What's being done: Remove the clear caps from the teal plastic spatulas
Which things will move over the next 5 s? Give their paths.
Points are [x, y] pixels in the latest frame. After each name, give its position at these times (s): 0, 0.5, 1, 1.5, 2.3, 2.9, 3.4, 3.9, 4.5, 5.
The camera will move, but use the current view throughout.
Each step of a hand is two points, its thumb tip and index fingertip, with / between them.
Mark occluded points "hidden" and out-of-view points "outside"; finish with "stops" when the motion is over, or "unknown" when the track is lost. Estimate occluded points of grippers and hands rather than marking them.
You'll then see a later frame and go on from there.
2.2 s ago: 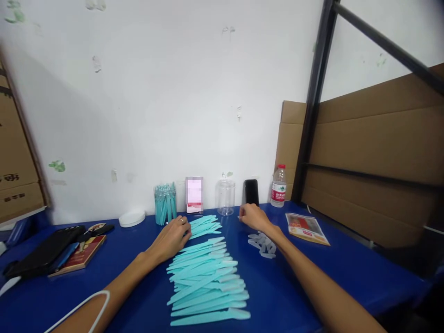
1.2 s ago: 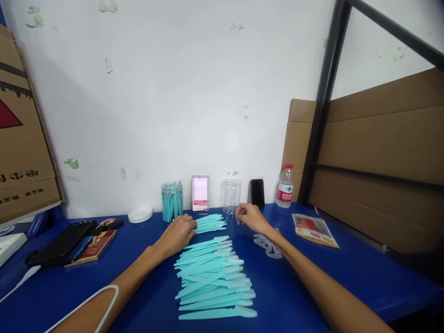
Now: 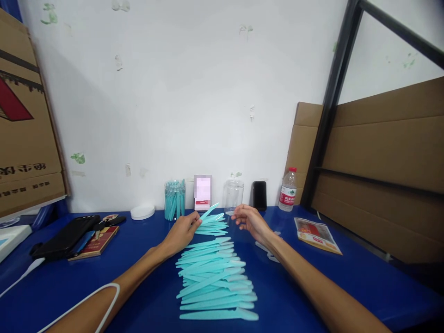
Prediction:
teal plastic spatula: [212, 218] [211, 219] [210, 219] [212, 220] [210, 216] [204, 215] [214, 219] [213, 223] [207, 242] [208, 253]
teal plastic spatula: [208, 212] [207, 212] [207, 213] [207, 214] [205, 207] [201, 206] [210, 212] [211, 215] [201, 209] [202, 209]
clear plastic cap: [230, 214] [229, 213] [228, 216] [227, 220] [229, 216] [229, 213] [224, 218] [223, 222] [226, 234] [224, 243]
left hand: [202, 220]/[198, 228] [201, 220]/[196, 228] [201, 220]/[197, 228] [201, 221]/[197, 229] [198, 216]/[197, 223] [195, 214]/[192, 221] [202, 218]/[201, 226] [203, 221]/[202, 228] [195, 215]/[194, 224] [195, 217]/[195, 225]
right hand: [236, 214]/[236, 213] [233, 213]/[235, 215] [233, 218]/[235, 217] [232, 223]/[231, 220] [229, 217]/[226, 203] [239, 217]/[230, 193] [222, 218]/[223, 224] [223, 219]/[225, 224] [232, 233]/[234, 233] [228, 238]/[232, 239]

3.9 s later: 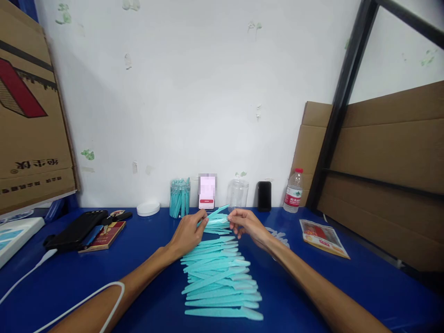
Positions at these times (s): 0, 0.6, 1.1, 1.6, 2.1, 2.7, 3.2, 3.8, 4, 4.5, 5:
teal plastic spatula: [217, 221] [212, 239] [212, 250] [201, 260] [201, 260] [201, 260] [201, 260] hidden hidden hidden hidden
teal plastic spatula: [216, 213] [206, 206] [206, 207] [206, 208] [210, 210] [214, 214] [216, 217] [217, 217] [217, 219] [216, 223] [213, 241]
clear plastic cap: [228, 220] [230, 232] [228, 241] hidden hidden hidden hidden hidden hidden hidden hidden
clear plastic cap: hidden hidden hidden hidden [263, 238] [235, 220] [231, 215] [228, 218] [227, 220] [227, 223] [229, 238]
left hand: [208, 218]/[206, 225] [200, 213]/[199, 221] [200, 214]/[199, 222] [200, 214]/[200, 221] [202, 217]/[202, 223] [204, 220]/[203, 226] [205, 221]/[205, 228] [206, 225]/[206, 231] [208, 226]/[208, 232] [210, 223]/[208, 232] [200, 228]/[203, 227]
right hand: [228, 217]/[230, 222] [236, 231]/[238, 232] [232, 236]/[237, 237] [240, 229]/[243, 232] [267, 238]/[265, 237] [235, 215]/[240, 219] [235, 217]/[235, 214] [231, 221]/[231, 218] [230, 224]/[229, 221] [230, 225]/[230, 224] [234, 236]/[232, 233]

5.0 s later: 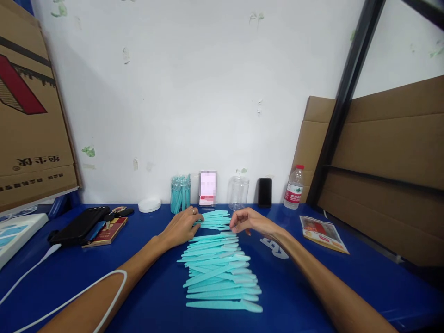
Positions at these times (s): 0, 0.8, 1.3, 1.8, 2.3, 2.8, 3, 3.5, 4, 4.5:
right hand: [234, 231]/[232, 228] [274, 223]/[271, 222] [273, 224]/[269, 224] [272, 223]/[268, 223] [270, 222]/[266, 222] stops

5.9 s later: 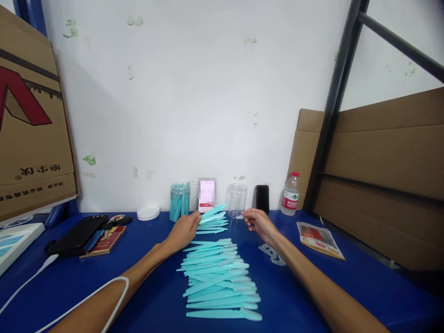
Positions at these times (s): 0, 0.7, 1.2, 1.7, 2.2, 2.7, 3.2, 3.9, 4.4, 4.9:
teal plastic spatula: [212, 212] [208, 210] [207, 214] [211, 215] [213, 219] stops
clear plastic cap: [240, 216] [236, 220] [236, 220] [234, 218] [232, 220] [232, 219] [230, 221] [234, 217] stops
left hand: [201, 217]/[198, 226] [200, 219]/[199, 225] [197, 220]/[196, 224] [201, 219]/[200, 227] [201, 221]/[200, 231] stops
right hand: [242, 214]/[247, 217] [241, 221]/[240, 217] [240, 221]/[240, 218] [240, 218]/[238, 216] [237, 220]/[236, 217] [237, 219]/[237, 217] [234, 222]/[233, 219] [238, 220]/[238, 215] stops

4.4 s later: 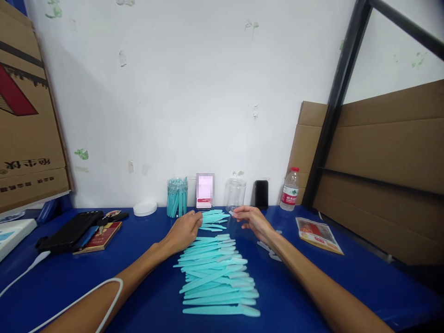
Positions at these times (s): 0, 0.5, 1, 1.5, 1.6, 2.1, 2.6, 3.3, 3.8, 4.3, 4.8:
teal plastic spatula: [214, 216] [212, 216] [214, 216] [216, 220] [216, 221] [209, 239] stops
clear plastic cap: [232, 214] [232, 214] [231, 215] [226, 220] [226, 221] [226, 236] hidden hidden hidden hidden hidden
clear plastic cap: hidden hidden hidden hidden hidden hidden hidden [261, 233] [256, 221] [239, 218] [233, 213]
left hand: [201, 219]/[199, 228] [199, 219]/[197, 228] [200, 219]/[198, 229] [205, 222]/[204, 231] [205, 222]/[204, 231] [195, 223]/[198, 225] [196, 226]/[198, 226] [196, 225]/[195, 227] [193, 220]/[193, 224] [196, 214]/[195, 219] [201, 215]/[197, 221]
right hand: [236, 216]/[235, 213] [234, 217]/[234, 211] [234, 218]/[234, 213] [228, 223]/[226, 219] [227, 224]/[226, 222] [227, 237]/[226, 237] [260, 240]/[262, 236] [266, 237]/[263, 233] [258, 222]/[259, 221] [239, 213]/[240, 214] [237, 212]/[236, 213]

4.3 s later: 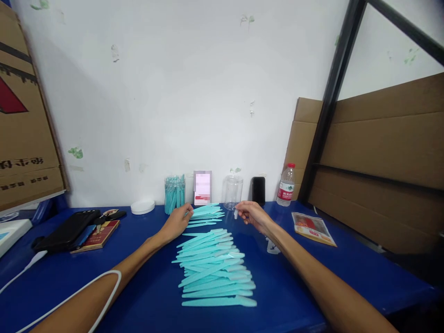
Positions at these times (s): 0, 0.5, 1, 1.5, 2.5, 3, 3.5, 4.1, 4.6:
teal plastic spatula: [206, 207] [208, 206] [213, 208] [212, 213] [206, 233] hidden hidden hidden hidden
clear plastic cap: [236, 214] [230, 209] [228, 209] [225, 214] [223, 230] hidden hidden hidden hidden
clear plastic cap: hidden hidden hidden hidden hidden [260, 226] [245, 216] [241, 215] [231, 214]
right hand: [236, 208]/[237, 209] [234, 208]/[233, 209] [229, 210]/[230, 213] [226, 212]/[229, 216] [229, 223]/[227, 223] [260, 227]/[265, 226] [252, 220]/[248, 219] [243, 220]/[243, 219] [232, 213]/[233, 214]

